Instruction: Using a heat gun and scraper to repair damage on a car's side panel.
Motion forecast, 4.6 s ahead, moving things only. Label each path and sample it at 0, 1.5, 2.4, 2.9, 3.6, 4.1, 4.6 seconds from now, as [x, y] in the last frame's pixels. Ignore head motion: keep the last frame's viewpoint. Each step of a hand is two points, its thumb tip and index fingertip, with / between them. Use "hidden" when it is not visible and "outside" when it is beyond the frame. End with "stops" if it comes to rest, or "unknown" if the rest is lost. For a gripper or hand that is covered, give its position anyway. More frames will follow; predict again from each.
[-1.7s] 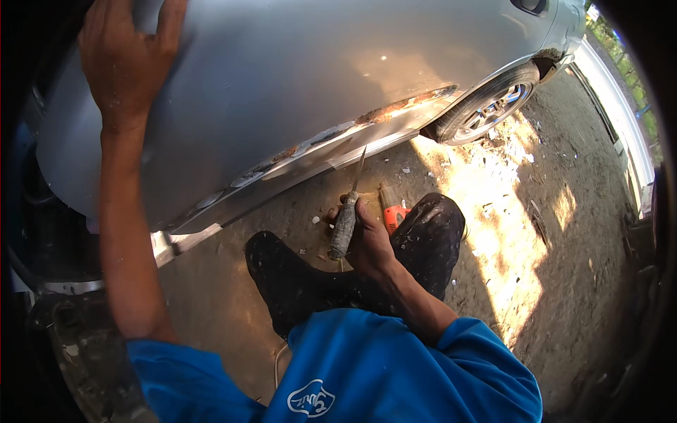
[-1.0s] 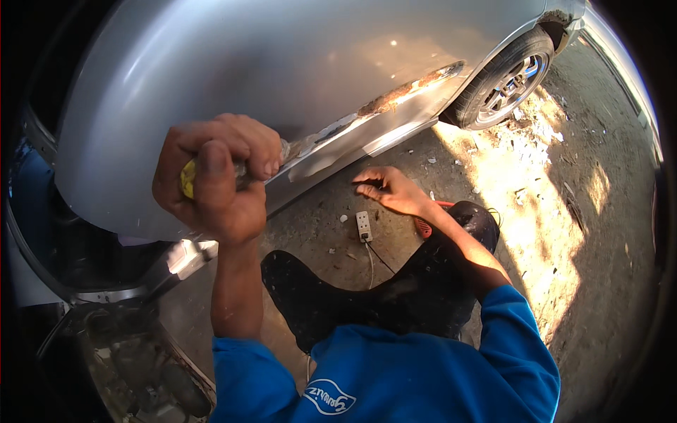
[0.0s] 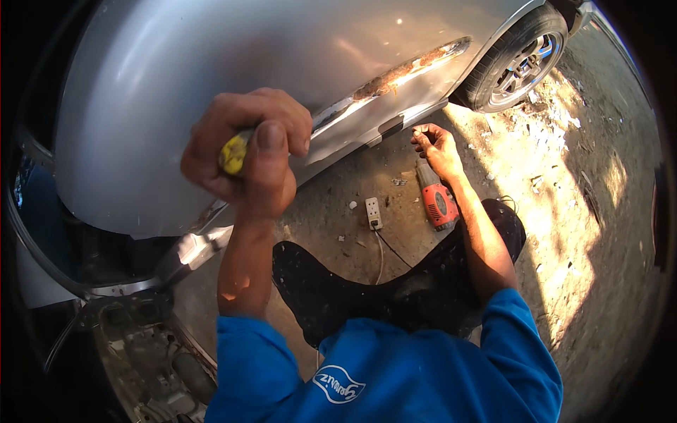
metal scraper with wrapped yellow-tipped handle: [239, 150] [253, 108] [268, 100] [246, 97] [319, 75] [315, 55] [292, 164]
left hand: [267, 115]/[280, 128] [228, 103]/[252, 109] [288, 73]/[298, 85] [277, 49]/[300, 71] [352, 46]/[350, 63] [334, 27]/[335, 48] [316, 149]/[307, 139]
right hand: [415, 131]/[413, 133] [416, 129]/[414, 131] [420, 127]/[418, 131] [427, 125]/[424, 128] [420, 126]/[417, 129] [422, 122]/[419, 125] [356, 119]/[360, 140]

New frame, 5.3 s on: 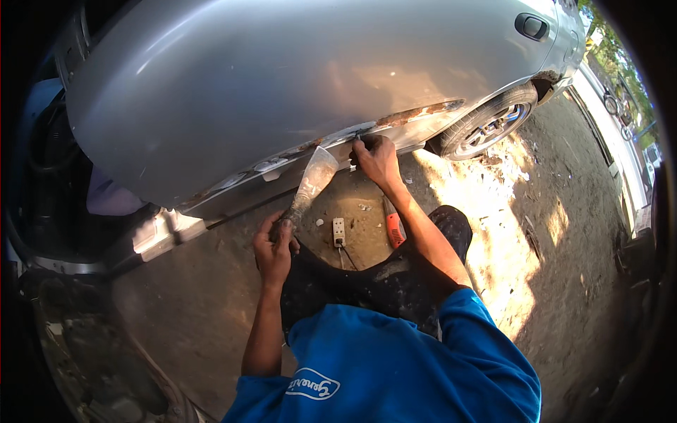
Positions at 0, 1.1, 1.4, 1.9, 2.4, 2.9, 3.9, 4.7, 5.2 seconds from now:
metal scraper with wrapped yellow-tipped handle: [306, 194] [315, 175] [327, 175] [332, 151] [315, 173] [293, 229] [301, 168] [350, 118] [378, 120]
left hand: [287, 220]/[285, 211] [308, 180]/[304, 175] [320, 180]/[314, 170] [318, 175]/[309, 160] [312, 194]/[300, 180] [282, 252]/[271, 240] [293, 162]/[265, 146] [374, 101]/[356, 91] [398, 97]/[379, 86]
right hand: [356, 139]/[359, 150] [382, 136]/[389, 136] [395, 124]/[410, 126] [399, 151]/[408, 158] [419, 207]/[423, 209] [373, 175]/[393, 142] [373, 212]/[370, 200] [359, 219]/[357, 209] [356, 216]/[355, 206]

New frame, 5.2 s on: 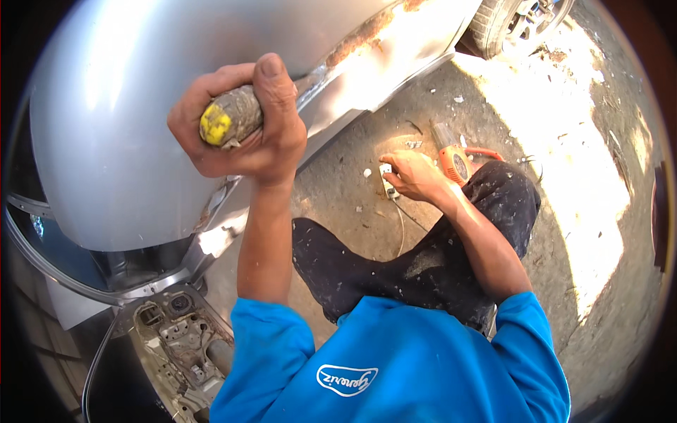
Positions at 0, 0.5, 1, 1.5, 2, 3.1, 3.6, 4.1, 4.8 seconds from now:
metal scraper with wrapped yellow-tipped handle: [243, 112] [229, 114] [227, 124] [325, 184] [313, 186] [338, 175] [307, 163] [316, 213] [202, 176]
left hand: [261, 46]/[207, 65] [246, 65]/[203, 86] [248, 91]/[208, 108] [358, 230]/[334, 207] [321, 225]/[296, 201] [353, 213]/[326, 191] [324, 198]/[298, 185] [335, 245]/[315, 235] [226, 264]/[215, 248]
right hand: [385, 176]/[384, 161] [388, 173]/[386, 159] [387, 172]/[385, 158] [340, 156]/[318, 163] [317, 171]/[309, 183] [340, 167]/[334, 172] [305, 162]/[313, 172] [346, 220]/[318, 198] [204, 189]/[206, 161]

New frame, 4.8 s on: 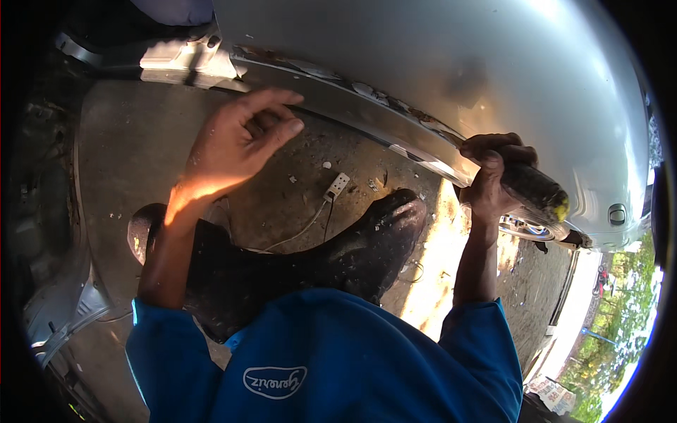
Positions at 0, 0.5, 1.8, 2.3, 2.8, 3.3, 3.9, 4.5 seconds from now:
metal scraper with wrapped yellow-tipped handle: [510, 176] [490, 162] [459, 134] [449, 135] [444, 112] [473, 144] [458, 120] [456, 113]
left hand: [298, 129]/[302, 102] [233, 133]/[232, 117] [255, 141]/[251, 125] [257, 148]/[253, 131] [256, 149]/[251, 131] [263, 150]/[258, 132] stops
right hand: [478, 150]/[493, 150] [467, 118]/[474, 129] [439, 119]/[457, 118] [423, 109]/[444, 111] [448, 115]/[430, 95] [463, 124]/[489, 126] [469, 105]/[480, 120] [454, 83]/[464, 98]

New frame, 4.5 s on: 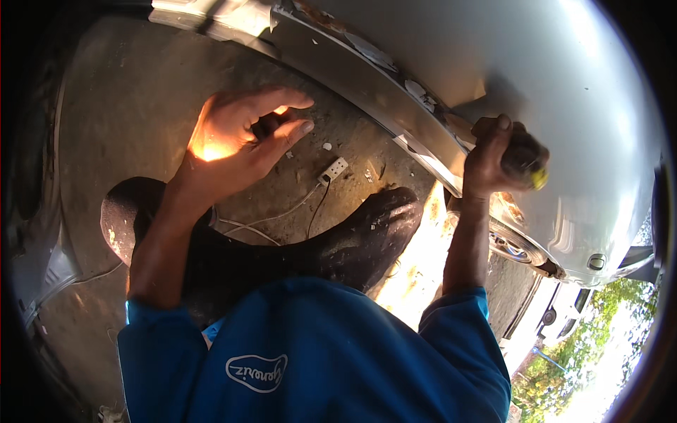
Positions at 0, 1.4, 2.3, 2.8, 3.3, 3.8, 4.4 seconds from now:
metal scraper with wrapped yellow-tipped handle: [510, 151] [477, 171] [496, 143] [504, 198] [479, 148] [456, 135] [457, 157]
left hand: [300, 127]/[304, 104] [301, 129]/[307, 106] [306, 126]/[309, 102] [304, 133]/[303, 109] [301, 138]/[303, 112] [294, 142]/[303, 117] [294, 142]/[300, 121]
right hand: [518, 123]/[521, 140] [460, 144]/[474, 156] [486, 109]/[508, 126] [485, 138]/[506, 153] [458, 108]/[485, 123] [445, 96]/[449, 122] [426, 98]/[444, 118]

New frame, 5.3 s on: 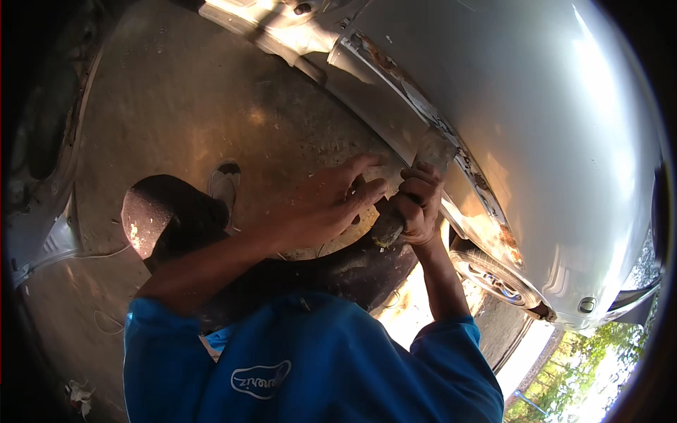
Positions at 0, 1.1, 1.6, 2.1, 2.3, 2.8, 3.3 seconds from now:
metal scraper with wrapped yellow-tipped handle: [413, 190] [404, 176] [404, 174] [403, 163] [397, 161] [355, 104] [359, 108]
left hand: [382, 200]/[378, 168] [393, 206]/[394, 170] [396, 204]/[396, 166] [393, 199]/[392, 159] [385, 195]/[385, 156] [342, 142]/[341, 108] [338, 135]/[339, 103]
right hand: [382, 200]/[394, 199] [420, 154]/[400, 171] [416, 154]/[396, 170] [411, 143]/[392, 161] [402, 141]/[390, 167] [363, 92]/[357, 126] [365, 93]/[356, 120]

